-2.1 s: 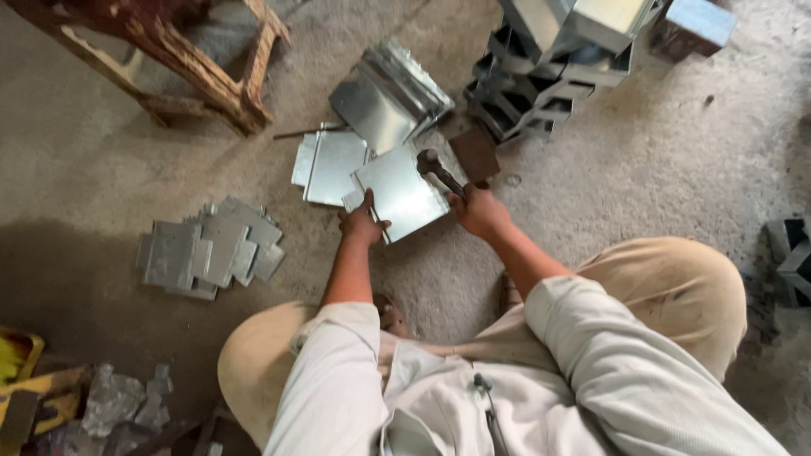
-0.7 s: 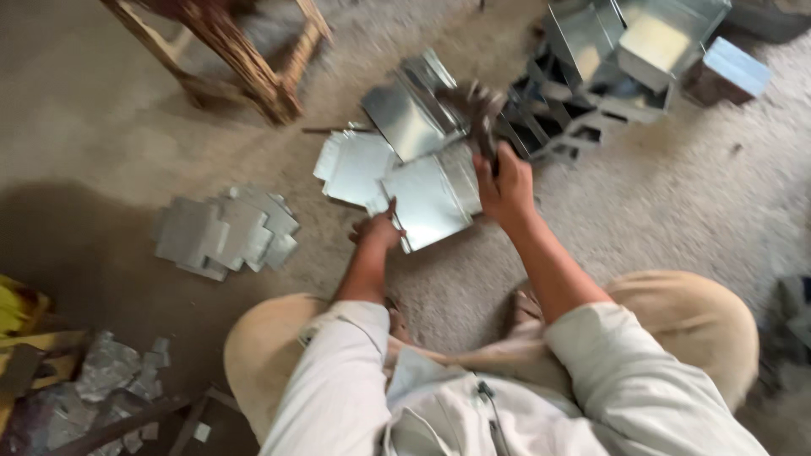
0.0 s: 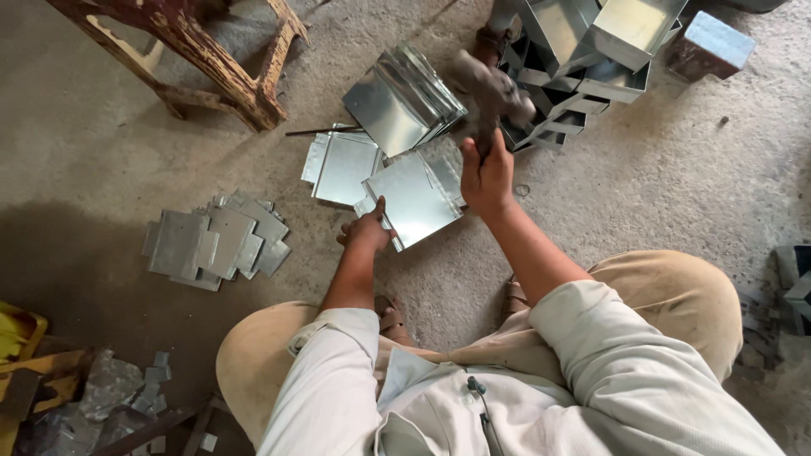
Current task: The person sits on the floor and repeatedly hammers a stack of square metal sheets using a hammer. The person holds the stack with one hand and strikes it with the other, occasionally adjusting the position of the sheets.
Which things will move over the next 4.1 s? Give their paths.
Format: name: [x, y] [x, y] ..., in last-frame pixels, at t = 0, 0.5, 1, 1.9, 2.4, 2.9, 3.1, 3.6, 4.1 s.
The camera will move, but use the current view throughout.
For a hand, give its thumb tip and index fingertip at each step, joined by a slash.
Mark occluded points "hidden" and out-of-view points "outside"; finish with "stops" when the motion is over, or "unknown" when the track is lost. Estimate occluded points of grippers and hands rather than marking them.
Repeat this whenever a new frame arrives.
hammer: [489, 108] [449, 107] [438, 106] [440, 160] [484, 175] [501, 184] [503, 183] [507, 184] [511, 171]
square metal sheet with tabs: [411, 200] [411, 202] [410, 200] [394, 199] [361, 149] [404, 192] [405, 192] [414, 197] [402, 195]
left hand: [393, 235]/[382, 198] [393, 237]/[380, 201] [392, 236]/[381, 200] [369, 224]/[336, 191] [357, 159]/[350, 156] [456, 200]/[449, 184] [449, 205]/[435, 177] [398, 205]/[349, 184] [375, 202]/[345, 207]
right hand: [465, 147]/[470, 148] [451, 153]/[458, 148] [446, 149]/[451, 138] [449, 182]/[459, 181] [480, 195]/[491, 204] [500, 202]/[506, 208] [502, 201]/[510, 208] [502, 198]/[510, 205] [500, 178]/[508, 182]

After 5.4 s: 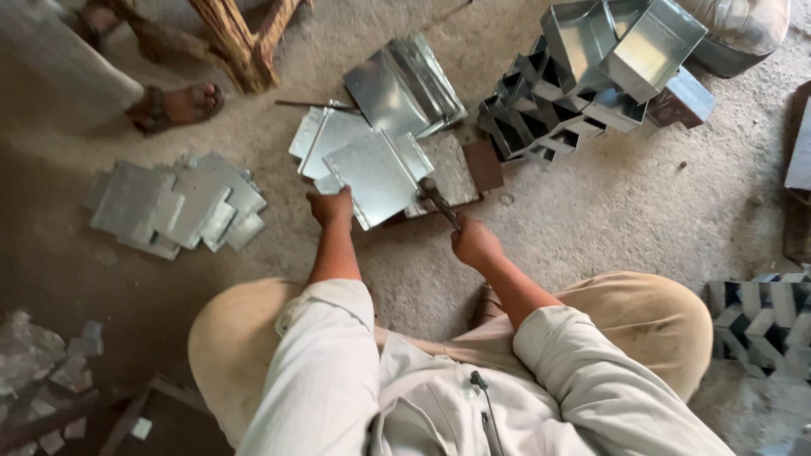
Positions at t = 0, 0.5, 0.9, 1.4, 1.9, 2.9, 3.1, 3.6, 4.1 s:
hammer: [441, 204] [489, 195] [519, 135] [508, 134] [449, 157] [457, 189] [556, 107] [502, 119] [457, 153]
square metal sheet with tabs: [374, 177] [372, 179] [371, 176] [373, 179] [377, 182] [390, 193] [388, 180] [391, 189] [394, 191]
left hand: [346, 191]/[314, 198] [342, 189]/[306, 196] [344, 186]/[306, 194] [345, 187]/[307, 190] [350, 191]/[316, 189] [361, 190]/[330, 186] stops
right hand: [454, 226]/[457, 211] [460, 204]/[464, 203] [498, 183]/[491, 186] [488, 178]/[488, 182] [455, 189]/[463, 199] [462, 205]/[472, 211] [508, 173]/[504, 176] [492, 179]/[490, 182] [460, 192]/[467, 193]

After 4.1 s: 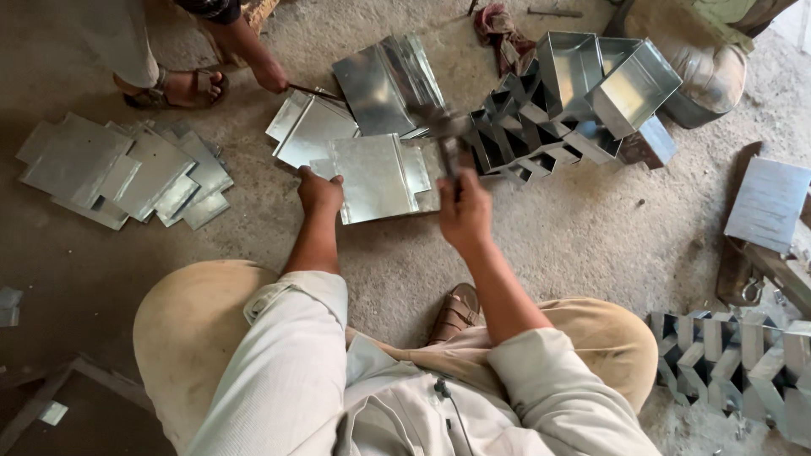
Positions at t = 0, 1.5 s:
hammer: [447, 146] [425, 183]
right hand: [446, 185]/[452, 187] [435, 203]/[444, 200]

